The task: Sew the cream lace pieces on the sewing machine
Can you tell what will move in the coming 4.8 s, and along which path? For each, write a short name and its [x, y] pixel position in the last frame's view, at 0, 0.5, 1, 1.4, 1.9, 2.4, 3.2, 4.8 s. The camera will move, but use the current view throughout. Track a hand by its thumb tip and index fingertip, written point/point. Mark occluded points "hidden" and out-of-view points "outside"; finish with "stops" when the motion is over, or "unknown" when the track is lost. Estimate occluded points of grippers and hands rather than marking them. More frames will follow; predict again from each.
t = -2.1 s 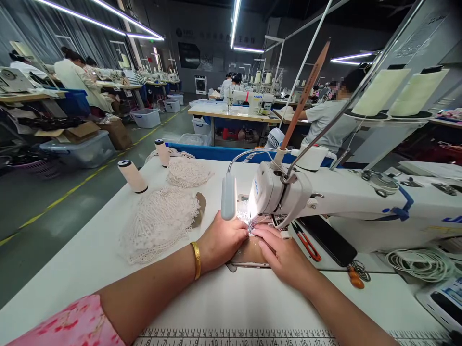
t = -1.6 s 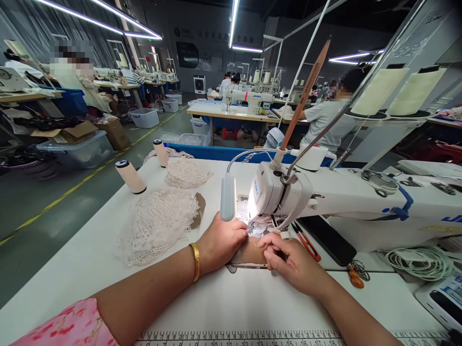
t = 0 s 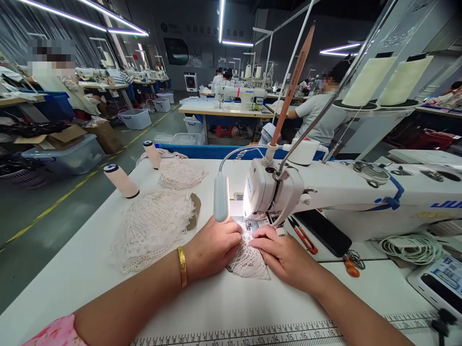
cream lace piece: [248, 257] [254, 256] [253, 258] [253, 256] [252, 247] [253, 240] [248, 227] [220, 245]
left hand: [238, 241]/[239, 248] [244, 253]/[247, 250] [247, 252]/[251, 251] [248, 253]/[250, 254] [244, 244]/[247, 245] [246, 251]/[248, 259] [241, 245]/[247, 250] unknown
right hand: [264, 247]/[249, 248] [273, 236]/[261, 239] [267, 250]/[250, 250] [268, 248]/[253, 251] [269, 242]/[253, 241] [267, 250]/[252, 255] [267, 247]/[251, 248] [243, 258]/[229, 251]

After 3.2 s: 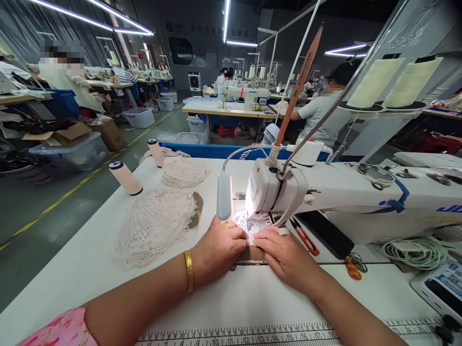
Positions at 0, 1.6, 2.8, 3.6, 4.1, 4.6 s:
cream lace piece: [250, 227] [222, 243] [224, 266] [221, 268] [222, 268] [227, 267]
right hand: [268, 246]/[252, 248] [244, 257]/[231, 249] [246, 254]/[240, 248] [247, 259]/[242, 266] [247, 258]/[245, 267] [249, 255]/[247, 264]

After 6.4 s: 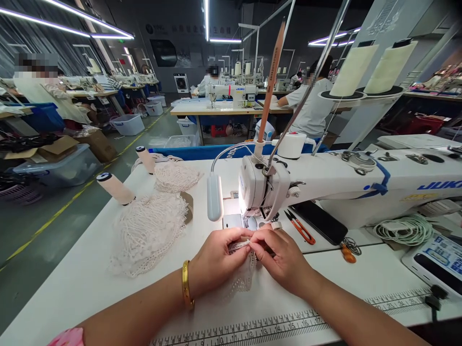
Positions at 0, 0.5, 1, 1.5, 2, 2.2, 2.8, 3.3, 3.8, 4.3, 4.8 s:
cream lace piece: [242, 268] [242, 262] [244, 258] [244, 247] [245, 242] [245, 241] [243, 237] [244, 227] [243, 226] [239, 228] [237, 221]
left hand: [251, 246]/[259, 242] [244, 238]/[237, 243] [242, 241]/[244, 249] [244, 241]/[245, 241] [242, 239]/[242, 243] [242, 240]/[242, 243] [247, 256]/[239, 251] [237, 230]/[240, 233] [236, 230]/[242, 236] [240, 247]/[244, 255] [241, 241]/[246, 245]
right hand: [255, 241]/[254, 248] [252, 235]/[256, 244] [254, 234]/[251, 243] [261, 233]/[249, 235] [260, 233]/[250, 231] [260, 233]/[249, 228] [259, 235]/[249, 230] [254, 229]/[251, 235] [254, 226]/[250, 234] [258, 244]/[249, 247] [259, 238]/[250, 240]

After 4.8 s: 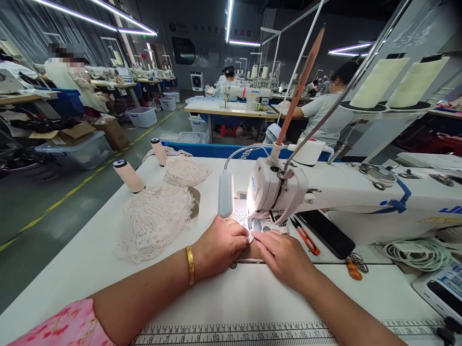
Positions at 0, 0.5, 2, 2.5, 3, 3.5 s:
cream lace piece: [242, 221] [242, 220] [258, 248] [264, 238] [261, 234] [259, 230]
left hand: [245, 241]/[249, 246] [245, 242]/[250, 246] [240, 240]/[236, 242] [246, 242]/[250, 245] stops
right hand: [263, 241]/[253, 242] [264, 242]/[253, 242] [281, 238]/[277, 242] [282, 235]/[271, 240] [269, 247]/[255, 251] [268, 245]/[253, 247]

